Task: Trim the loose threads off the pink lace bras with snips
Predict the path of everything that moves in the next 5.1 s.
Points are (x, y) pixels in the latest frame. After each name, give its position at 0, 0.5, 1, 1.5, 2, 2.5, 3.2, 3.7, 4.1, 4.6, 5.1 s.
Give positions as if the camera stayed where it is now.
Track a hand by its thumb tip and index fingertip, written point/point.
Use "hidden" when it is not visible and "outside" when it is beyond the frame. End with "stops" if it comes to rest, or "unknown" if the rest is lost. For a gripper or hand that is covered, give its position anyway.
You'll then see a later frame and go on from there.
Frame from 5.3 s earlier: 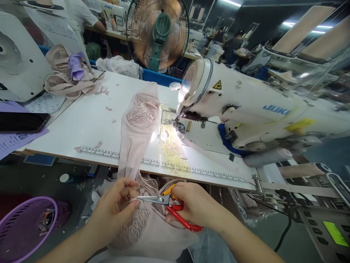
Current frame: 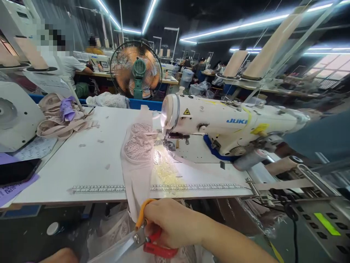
scissors with red and orange handles: (143, 237) (147, 220) (140, 207) (137, 211) (148, 208) (162, 262) (154, 259) (171, 250) (181, 262) (210, 213) (155, 246)
pink lace bra: hidden (159, 254) (163, 257) (162, 257) outside outside outside outside outside outside outside
right hand: (157, 238)/(153, 236) (154, 233)/(158, 221) (149, 222)/(156, 213) (150, 221)/(154, 214) (148, 230)/(152, 215) outside outside outside outside (202, 216)/(208, 225) (154, 259)/(166, 249)

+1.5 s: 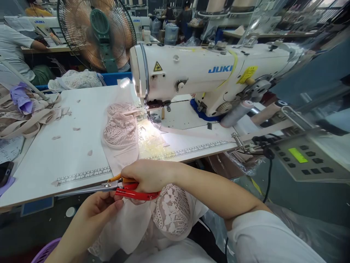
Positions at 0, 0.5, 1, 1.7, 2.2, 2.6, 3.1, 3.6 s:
scissors with red and orange handles: (118, 188) (130, 183) (154, 220) (144, 221) (155, 212) (164, 219) (194, 172) (143, 212)
pink lace bra: (150, 218) (150, 223) (129, 234) (127, 244) (133, 243) (150, 261) (148, 226) (145, 239)
left hand: (126, 198)/(122, 201) (124, 200)/(126, 207) (116, 202)/(117, 213) (117, 207)/(117, 221) (122, 218)/(122, 228) (151, 242)/(155, 236) (119, 217)/(121, 222) (133, 218)/(137, 225)
right hand: (133, 194)/(135, 187) (132, 202)/(135, 188) (167, 245)/(170, 230) (149, 257)/(157, 236) (152, 248)/(162, 230) (159, 239)/(169, 232) (186, 177)/(193, 182) (144, 221)/(153, 211)

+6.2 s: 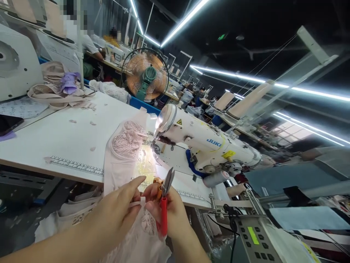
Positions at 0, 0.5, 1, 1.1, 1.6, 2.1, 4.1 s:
scissors with red and orange handles: (164, 196) (160, 197) (152, 178) (158, 179) (167, 178) stops
pink lace bra: (139, 241) (130, 238) (121, 235) (120, 234) (115, 227) (115, 230) (97, 254)
left hand: (133, 201)/(146, 179) (137, 203)/(135, 209) (124, 191)/(116, 207) (122, 189)/(115, 200) (110, 189)/(109, 188) (105, 193)/(104, 194) unknown
right hand: (144, 205)/(152, 199) (140, 198)/(148, 197) (153, 187)/(158, 189) (161, 185)/(164, 186) (118, 231)/(122, 209) (118, 234)/(125, 226) outside

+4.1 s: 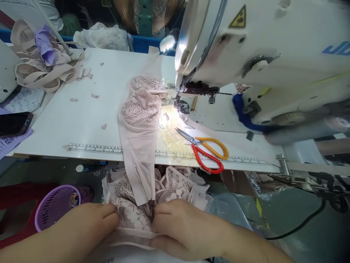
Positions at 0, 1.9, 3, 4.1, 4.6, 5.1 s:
pink lace bra: (134, 230) (139, 223) (158, 233) (148, 231) (141, 245) (145, 258)
right hand: (152, 245)/(160, 238) (160, 217)/(159, 212) (165, 216)/(170, 221) (173, 218)/(170, 219) (175, 236)/(177, 234) (158, 212)/(166, 208)

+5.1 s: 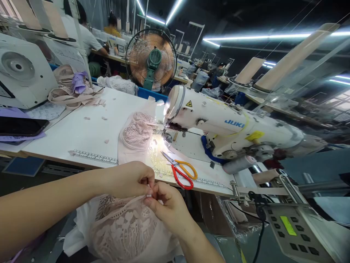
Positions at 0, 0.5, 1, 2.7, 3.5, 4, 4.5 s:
pink lace bra: (131, 232) (134, 225) (140, 229) (118, 226) (150, 223) (156, 223) (146, 218)
left hand: (150, 190)/(151, 193) (139, 194)/(132, 199) (145, 191)/(143, 203) (123, 185)/(113, 181) unknown
right hand: (145, 200)/(150, 202) (149, 193)/(156, 196) (146, 200)/(152, 198) (130, 230)/(133, 221) (185, 230)/(180, 220) (189, 228)/(185, 226) (190, 178)/(184, 169)

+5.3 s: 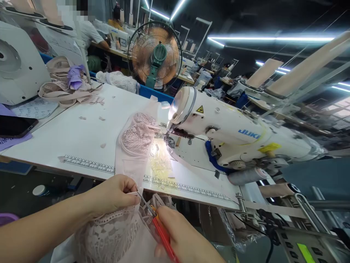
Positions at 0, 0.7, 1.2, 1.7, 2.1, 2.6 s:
scissors with red and orange handles: (155, 217) (156, 220) (156, 222) (157, 220) (164, 225) (158, 225)
pink lace bra: (120, 237) (120, 238) (120, 239) (122, 240) (130, 245) (129, 250)
left hand: (139, 200)/(132, 202) (140, 201)/(134, 201) (141, 203)/(134, 202) (140, 204)/(130, 204) (137, 210)/(126, 213) (140, 214)/(125, 216)
right hand: (147, 258)/(164, 232) (152, 257)/(164, 232) (154, 240)/(163, 235) (149, 231)/(162, 234) (155, 243)/(174, 232) (147, 249)/(165, 233)

